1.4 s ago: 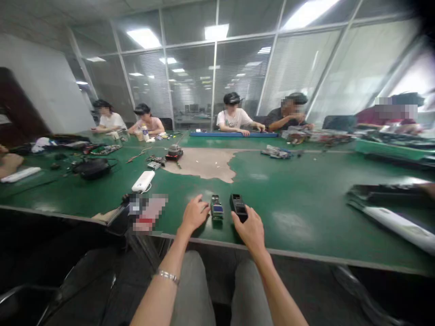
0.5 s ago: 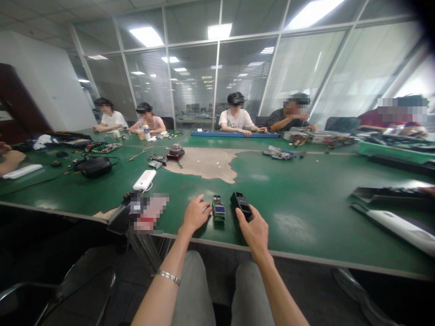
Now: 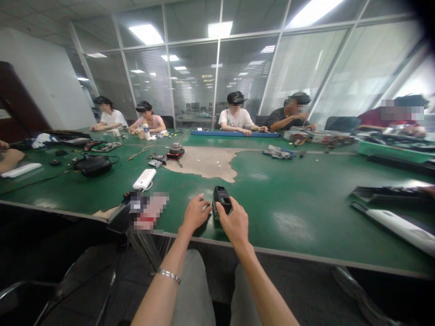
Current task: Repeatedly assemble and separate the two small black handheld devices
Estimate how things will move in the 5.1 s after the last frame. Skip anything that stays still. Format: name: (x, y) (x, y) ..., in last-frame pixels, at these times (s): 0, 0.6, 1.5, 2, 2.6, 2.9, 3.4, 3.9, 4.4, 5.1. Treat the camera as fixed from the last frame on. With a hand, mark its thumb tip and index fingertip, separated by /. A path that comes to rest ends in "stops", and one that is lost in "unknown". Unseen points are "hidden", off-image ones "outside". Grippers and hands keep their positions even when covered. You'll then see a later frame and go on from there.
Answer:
black handheld device casing: (222, 200) (220, 206) (221, 204) (221, 205) (241, 203) (244, 208) (245, 209) (245, 209) (232, 194) (222, 198)
right hand: (220, 204)/(229, 197) (216, 212)/(226, 204) (218, 211)/(224, 206) (218, 210)/(224, 205) (240, 207)/(247, 201) (242, 213)/(249, 206) (240, 215)/(258, 205) (242, 215)/(253, 206) (231, 199)/(238, 192) (218, 203)/(225, 200)

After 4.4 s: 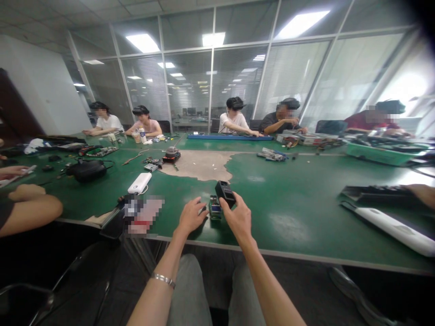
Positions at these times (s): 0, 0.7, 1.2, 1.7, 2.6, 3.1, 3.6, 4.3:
black handheld device casing: (225, 195) (216, 199) (215, 204) (215, 205) (215, 206) (217, 198) (240, 207) (240, 209)
right hand: (224, 200)/(231, 193) (212, 204)/(219, 202) (211, 210)/(218, 205) (212, 212)/(221, 204) (213, 213)/(217, 210) (215, 203)/(221, 198) (238, 210)/(244, 205) (236, 214)/(252, 206)

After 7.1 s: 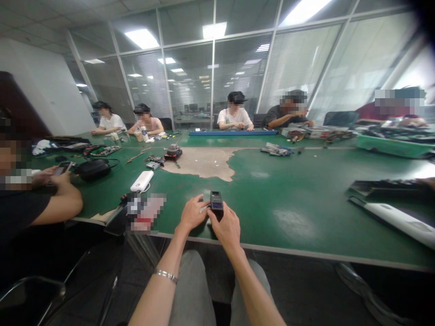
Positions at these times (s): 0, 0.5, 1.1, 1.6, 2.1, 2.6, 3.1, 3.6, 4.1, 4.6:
black handheld device casing: (217, 204) (216, 204) (225, 195) (239, 206) (239, 206) (240, 206) (218, 198) (214, 203) stops
right hand: (213, 211)/(220, 203) (213, 211)/(218, 204) (224, 201)/(230, 193) (236, 212)/(243, 204) (235, 213)/(249, 203) (236, 211)/(245, 203) (215, 201)/(223, 197) (211, 208)/(222, 201) (209, 210)/(225, 196) (211, 211)/(222, 202)

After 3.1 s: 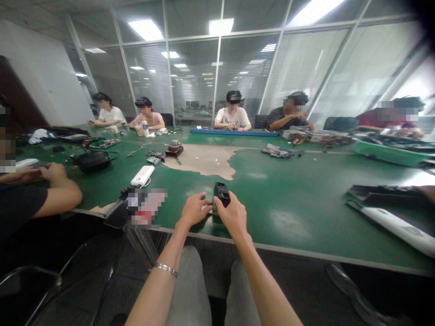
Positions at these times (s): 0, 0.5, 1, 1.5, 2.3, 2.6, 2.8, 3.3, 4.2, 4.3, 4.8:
black handheld device casing: (222, 195) (217, 200) (218, 200) (219, 201) (220, 201) (221, 201) (220, 201) (227, 194) (243, 206) stops
right hand: (218, 198)/(226, 194) (213, 205)/(224, 198) (212, 206)/(227, 194) (214, 208)/(224, 199) (218, 207)/(223, 200) (218, 207)/(222, 203) (217, 207)/(221, 203) (225, 200)/(231, 192) (240, 212)/(249, 204) (239, 212)/(252, 202) (238, 211)/(252, 200)

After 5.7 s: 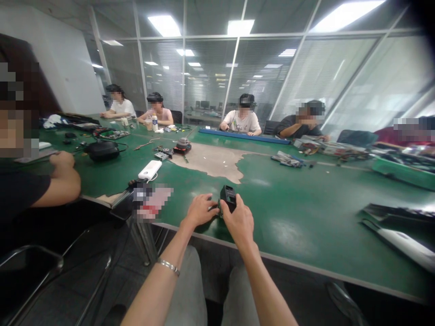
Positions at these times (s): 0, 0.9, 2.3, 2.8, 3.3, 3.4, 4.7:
black handheld device casing: (228, 198) (228, 205) (238, 196) (255, 211) (255, 213) (255, 213) (230, 197)
right hand: (224, 202)/(238, 194) (222, 210)/(237, 200) (235, 201)/(240, 196) (252, 215)/(259, 209) (248, 217)/(267, 210) (249, 218)/(265, 210) (228, 200)/(233, 197)

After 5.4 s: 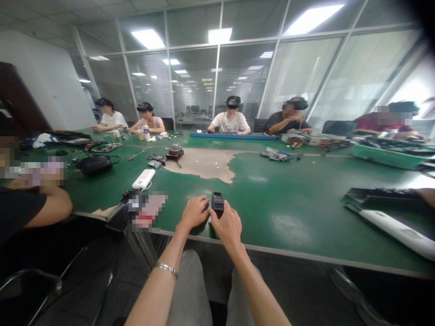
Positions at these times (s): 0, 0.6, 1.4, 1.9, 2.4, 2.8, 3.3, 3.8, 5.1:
black handheld device casing: (218, 204) (220, 204) (219, 203) (220, 202) (222, 197) (238, 201) (240, 207) (241, 207) (220, 196)
right hand: (214, 210)/(224, 201) (215, 211)/(228, 199) (216, 211)/(223, 202) (215, 207)/(221, 202) (219, 202)/(227, 195) (236, 204)/(244, 198) (237, 212)/(247, 206) (235, 212)/(250, 204) (217, 202)/(227, 193)

